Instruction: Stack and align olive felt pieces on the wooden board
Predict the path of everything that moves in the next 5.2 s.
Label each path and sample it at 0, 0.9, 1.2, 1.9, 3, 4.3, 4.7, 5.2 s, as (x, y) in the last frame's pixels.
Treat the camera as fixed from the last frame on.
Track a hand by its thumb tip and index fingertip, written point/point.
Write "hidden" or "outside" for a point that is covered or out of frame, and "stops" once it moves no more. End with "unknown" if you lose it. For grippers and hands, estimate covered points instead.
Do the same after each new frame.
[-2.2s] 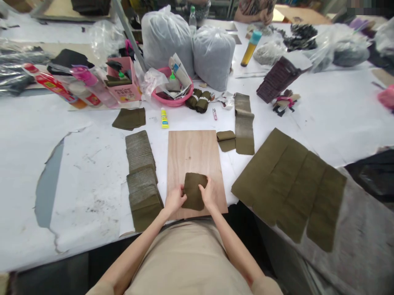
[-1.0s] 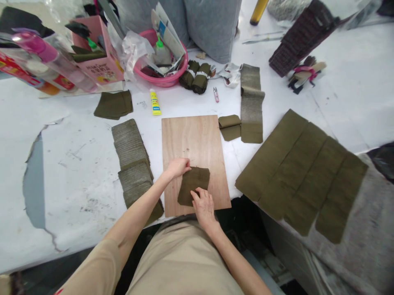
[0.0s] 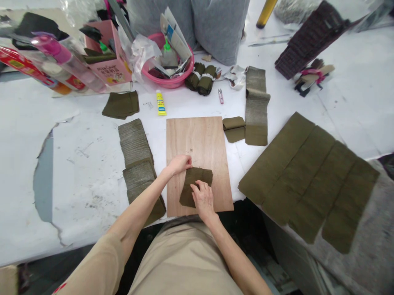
left hand: (191, 166)/(189, 166) (192, 181)/(192, 178) (193, 181)/(198, 176) (192, 184)/(188, 186) (189, 186)/(188, 188) (189, 186)/(185, 189) (189, 185)/(183, 182) (189, 184)/(186, 177)
right hand: (195, 193)/(191, 187) (208, 182)/(209, 180) (207, 184)/(206, 185) (208, 184)/(211, 175) (207, 184)/(212, 174) (208, 181)/(211, 174) (207, 180)/(208, 177) (205, 178)/(207, 175)

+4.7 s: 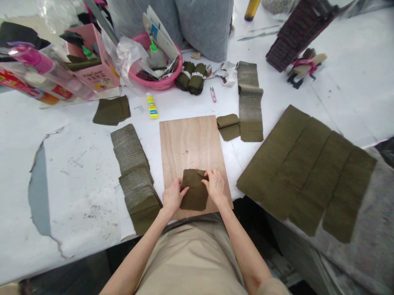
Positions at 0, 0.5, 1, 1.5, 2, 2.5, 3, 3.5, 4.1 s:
olive felt piece: (195, 190) (194, 190) (194, 192) (193, 195) (195, 193) (195, 196) (196, 199) (236, 220) (344, 249)
left hand: (186, 187)/(181, 184) (187, 187)/(183, 179) (188, 185)/(193, 171) (188, 187)/(187, 183) (189, 188)/(188, 186) (191, 189)/(191, 181) (188, 192)/(190, 187) (236, 214)/(234, 210) (343, 238)/(322, 231)
right hand: (204, 180)/(206, 177) (202, 179)/(204, 175) (202, 184)/(200, 184) (203, 188)/(205, 188) (203, 188)/(205, 189) (203, 189)/(203, 191) (206, 194)/(204, 188) (250, 217)/(248, 218) (366, 254)/(356, 258)

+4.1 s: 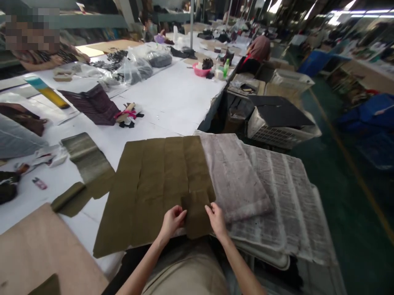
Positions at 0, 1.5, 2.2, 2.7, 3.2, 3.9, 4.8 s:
olive felt piece: (197, 215) (203, 204) stops
left hand: (188, 210)/(182, 216) (192, 195)/(190, 201) (193, 195)/(190, 201) (192, 196)/(189, 199) (192, 196)/(190, 196) (193, 194)/(198, 185) (194, 192)/(191, 188)
right hand: (206, 205)/(209, 212) (212, 193)/(213, 197) (211, 193)/(214, 196) (212, 193)/(215, 191) (208, 186)/(208, 181) (209, 188)/(207, 187) (210, 192)/(212, 180)

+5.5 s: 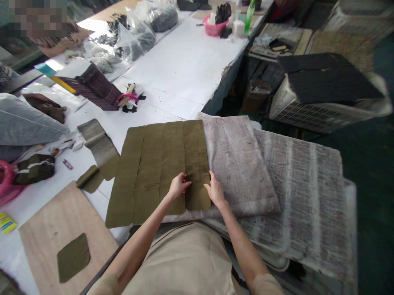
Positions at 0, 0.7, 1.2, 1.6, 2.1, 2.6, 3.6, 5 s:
olive felt piece: (73, 258) (73, 258) (73, 258) (73, 258) (73, 258) (73, 258) (75, 258) (114, 234)
left hand: (190, 182)/(187, 179) (189, 182)/(187, 175) (194, 188)/(197, 180) (201, 200)/(201, 187) (200, 205)/(201, 191) (152, 212)/(156, 206) (62, 270)/(65, 266) (101, 227)/(111, 220)
right hand: (206, 185)/(211, 172) (207, 184)/(211, 172) (205, 184)/(204, 175) stops

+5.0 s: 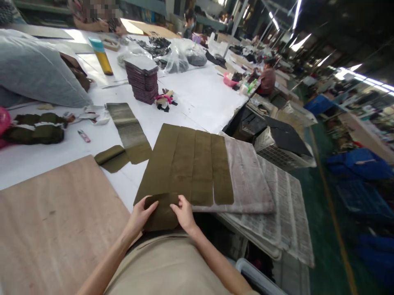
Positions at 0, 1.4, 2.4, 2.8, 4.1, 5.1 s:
olive felt piece: (162, 212) (198, 198) (198, 199) (198, 199) (197, 202) (195, 207)
left hand: (159, 201)/(158, 199) (195, 187)/(194, 186) (196, 186)/(194, 182) (197, 186)/(195, 184) (198, 190)/(201, 188) (203, 188)/(199, 190)

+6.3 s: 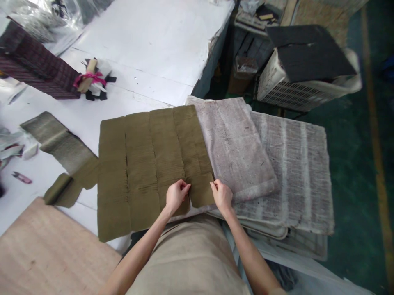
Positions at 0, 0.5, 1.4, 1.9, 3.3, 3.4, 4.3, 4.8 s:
left hand: (190, 184)/(187, 190) (190, 184)/(187, 190) (190, 184)/(186, 189) (183, 194)/(181, 195) (166, 205)/(165, 204) (164, 204)/(161, 202) (162, 202)/(159, 206) (160, 204)/(159, 210)
right hand: (212, 183)/(213, 187) (212, 183)/(214, 187) (213, 183)/(215, 186) (211, 183)/(216, 182) (183, 198)/(176, 198) (183, 200)/(177, 200) (183, 195)/(182, 194) (183, 198)/(183, 196)

